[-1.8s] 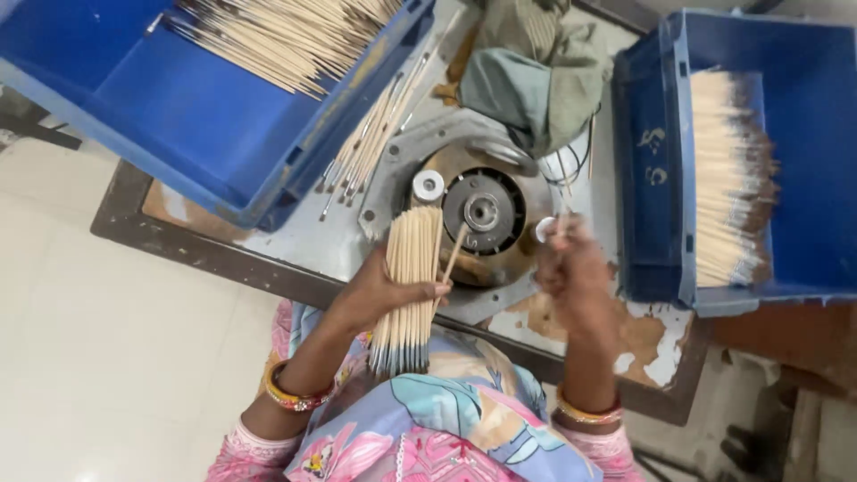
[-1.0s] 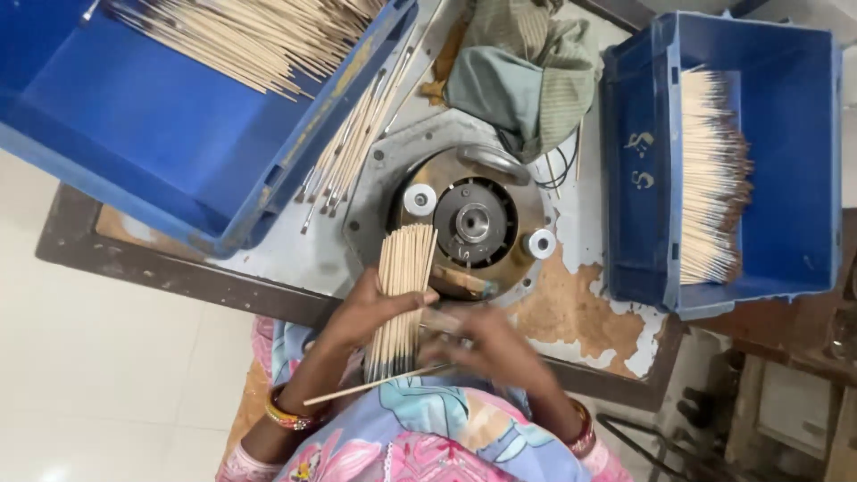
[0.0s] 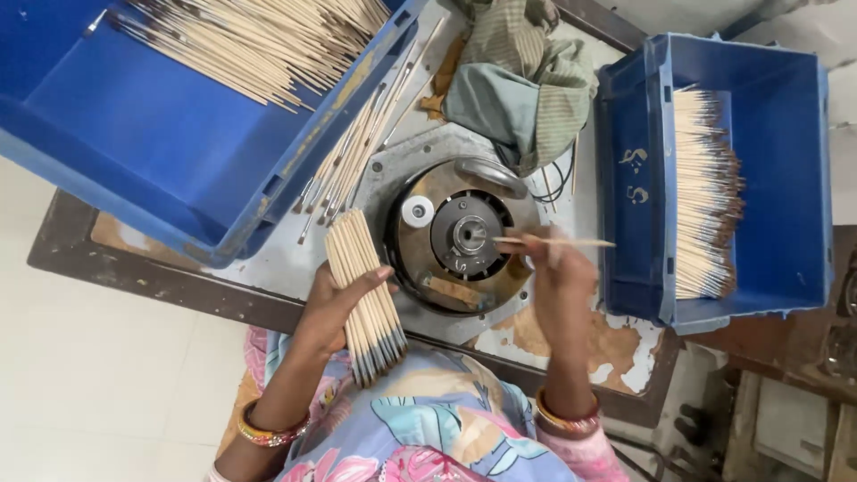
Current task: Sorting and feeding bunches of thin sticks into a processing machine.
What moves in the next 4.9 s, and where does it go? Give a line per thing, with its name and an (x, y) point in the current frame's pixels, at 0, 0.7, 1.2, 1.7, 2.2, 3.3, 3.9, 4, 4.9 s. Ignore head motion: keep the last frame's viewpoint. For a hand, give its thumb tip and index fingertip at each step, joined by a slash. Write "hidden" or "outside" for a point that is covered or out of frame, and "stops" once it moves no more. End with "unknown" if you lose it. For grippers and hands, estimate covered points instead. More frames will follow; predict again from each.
large bundle of wooden paintbrushes: (364, 297) (393, 298) (366, 314) (383, 299) (388, 302) (382, 305) (389, 307) (383, 295) (379, 315)
small bunch of wooden paintbrushes: (549, 242) (440, 281) (488, 233) (525, 238) (463, 276) (498, 223) (510, 270) (528, 240) (483, 236)
left hand: (382, 276)/(380, 266) (422, 309)/(420, 271) (380, 298)/(378, 278) (410, 282)/(401, 264) (418, 311)/(412, 270) (402, 279)/(399, 264) (421, 303)/(413, 267) (412, 282)/(407, 270) (394, 284)/(393, 274)
right hand: (524, 239)/(514, 231) (465, 296)/(464, 283) (496, 243)/(497, 224) (530, 255)/(526, 239) (480, 275)/(472, 260) (527, 250)/(522, 234) (508, 297)/(497, 283) (525, 270)/(519, 253) (511, 261)/(509, 229)

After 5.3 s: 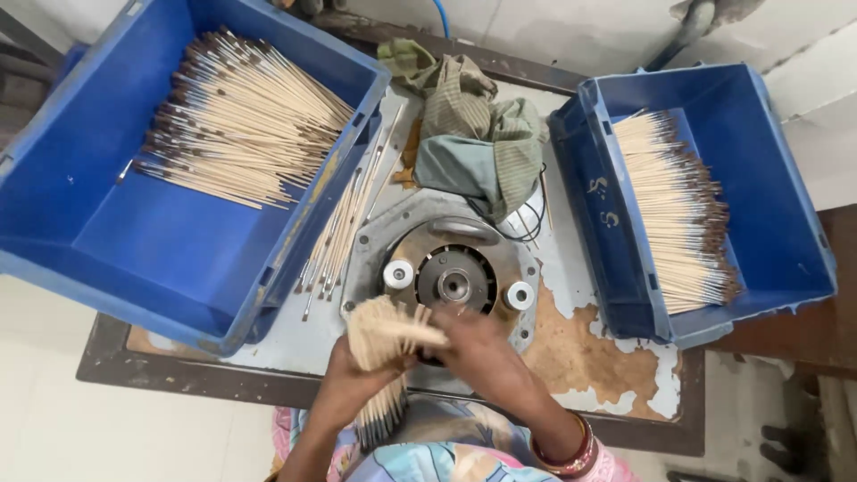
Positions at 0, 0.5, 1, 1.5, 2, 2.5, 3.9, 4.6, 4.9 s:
large bundle of wooden paintbrushes: (378, 368) (362, 377) (367, 354) (378, 362) (370, 370) (373, 342) (382, 354) (385, 357) (378, 372)
small bunch of wooden paintbrushes: (416, 331) (450, 279) (479, 269) (421, 316) (452, 278) (486, 270) (432, 332) (422, 343) (459, 282)
left hand: (408, 362)/(398, 328) (377, 357)/(369, 343) (393, 334)/(387, 327) (406, 360)/(397, 332) (382, 353)/(378, 339) (397, 331)/(392, 319) (411, 363)/(414, 339) (413, 363)/(405, 331) (395, 346)/(393, 336)
right hand: (449, 336)/(427, 316) (472, 296)/(468, 273) (489, 305)/(482, 284) (439, 329)/(431, 311) (472, 294)/(468, 278) (489, 306)/(485, 288) (441, 350)/(442, 331) (439, 342)/(445, 322) (492, 303)/(485, 278)

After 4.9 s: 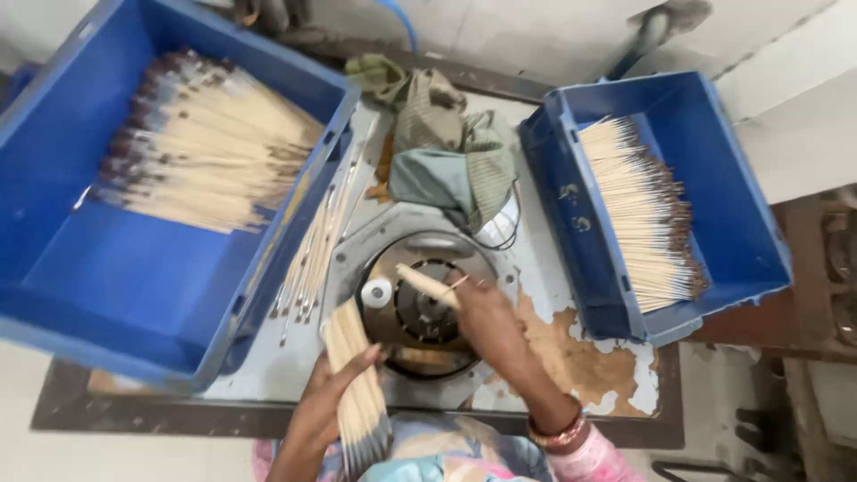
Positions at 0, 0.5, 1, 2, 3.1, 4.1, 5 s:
small bunch of wooden paintbrushes: (433, 287) (397, 352) (428, 291) (421, 311) (436, 292) (427, 291) (435, 300)
left hand: (371, 355)/(369, 345) (392, 377)/(382, 344) (359, 366)/(350, 352) (382, 371)/(372, 345) (374, 345)/(374, 341) (365, 367)/(362, 353) (368, 370)/(365, 355)
right hand: (467, 305)/(459, 281) (413, 355)/(414, 334) (448, 302)/(443, 282) (427, 336)/(417, 303) (460, 306)/(454, 284) (450, 305)/(441, 276) (439, 312)/(433, 293)

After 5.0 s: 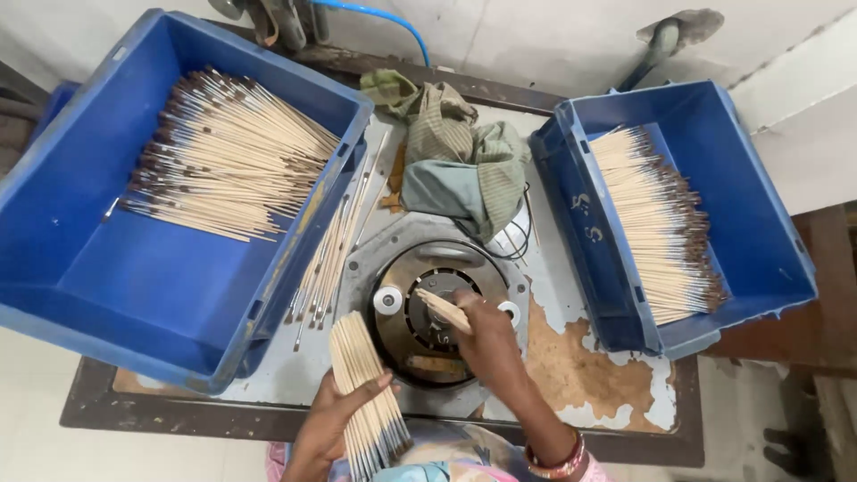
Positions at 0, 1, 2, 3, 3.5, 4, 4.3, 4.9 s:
large bundle of wooden paintbrushes: (367, 394) (383, 379) (375, 390) (369, 392) (370, 379) (370, 387) (371, 389) (382, 384)
small bunch of wooden paintbrushes: (447, 312) (422, 358) (449, 307) (447, 307) (469, 298) (432, 340) (453, 307) (425, 366)
left hand: (383, 381)/(380, 366) (411, 383)/(408, 358) (393, 366)/(384, 359) (382, 382)/(383, 369) (392, 363)/(388, 350) (400, 383)/(393, 361) (392, 371)/(388, 358) (418, 396)/(414, 372)
right hand: (452, 324)/(446, 305) (433, 373)/(434, 359) (478, 317)/(469, 294) (462, 313)/(460, 288) (477, 330)/(470, 302) (430, 348)/(429, 321) (472, 319)/(469, 294) (428, 380)/(431, 362)

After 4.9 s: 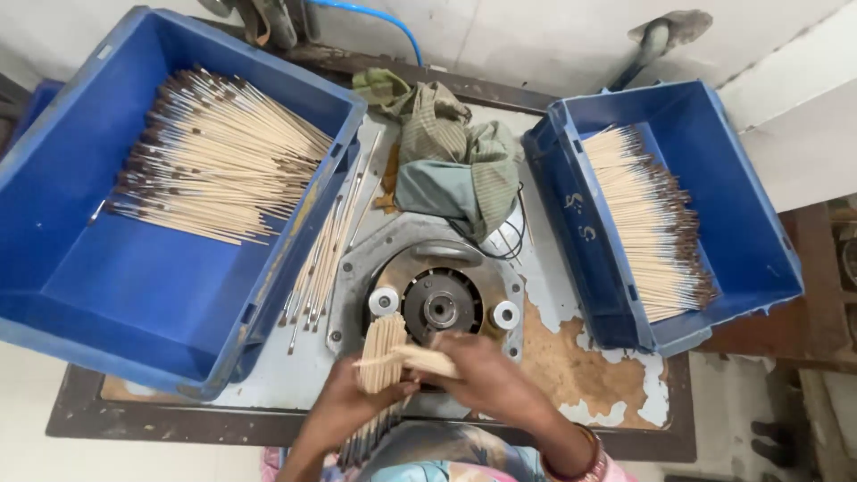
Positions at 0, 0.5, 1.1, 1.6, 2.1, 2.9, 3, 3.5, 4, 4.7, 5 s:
large bundle of wooden paintbrushes: (378, 379) (361, 395) (362, 399) (379, 382) (361, 397) (362, 393) (363, 390) (359, 395) (374, 383) (377, 379) (364, 392)
small bunch of wooden paintbrushes: (422, 360) (441, 306) (444, 315) (431, 362) (440, 307) (439, 307) (439, 327) (445, 311) (451, 345) (413, 369) (442, 311)
left hand: (414, 390)/(410, 366) (375, 380)/(374, 366) (371, 376)/(367, 364) (408, 391)/(407, 363) (377, 380)/(373, 366) (379, 377)/(375, 365) (389, 383)/(385, 366) (382, 379)/(374, 364) (404, 377)/(398, 370) (405, 392)/(404, 372) (387, 378)/(382, 362)
right hand: (425, 374)/(427, 357) (457, 315)/(454, 295) (464, 325)/(456, 291) (432, 380)/(437, 359) (457, 323)/(450, 298) (454, 327)/(446, 298) (435, 338)/(436, 309) (458, 317)/(455, 290) (446, 362)/(441, 345) (418, 366)/(423, 339) (465, 323)/(457, 292)

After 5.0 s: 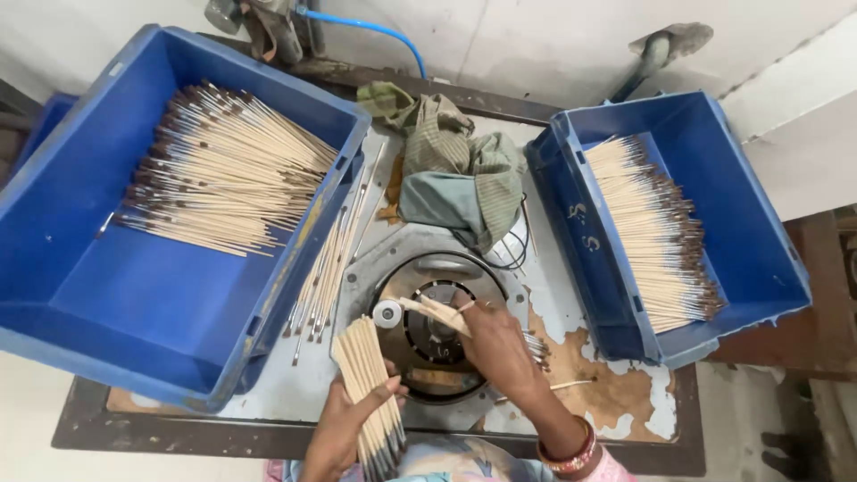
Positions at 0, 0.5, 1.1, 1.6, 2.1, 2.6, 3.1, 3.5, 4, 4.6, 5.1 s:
large bundle of wooden paintbrushes: (368, 396) (384, 380) (370, 396) (375, 398) (382, 387) (372, 398) (372, 396) (369, 387) (362, 391) (395, 381) (394, 364)
small bunch of wooden paintbrushes: (446, 316) (419, 367) (450, 317) (452, 315) (438, 362) (447, 312) (456, 311) (462, 318) (456, 317) (487, 330) (508, 316)
left hand: (391, 383)/(387, 366) (415, 387)/(410, 366) (392, 385)/(385, 366) (387, 373)/(379, 357) (413, 388)/(412, 369) (388, 383)/(385, 370) (392, 375)/(386, 360) (389, 382)/(392, 366) (383, 378)/(382, 359) (421, 375)/(417, 359) (424, 369)/(420, 355)
right hand: (469, 328)/(461, 297) (428, 375)/(433, 349) (454, 332)/(452, 314) (471, 324)/(464, 295) (432, 381)/(436, 358) (463, 325)/(457, 299) (474, 318)/(471, 293) (445, 330)/(450, 315) (470, 326)/(464, 299) (456, 331)/(462, 334) (482, 312)/(470, 315)

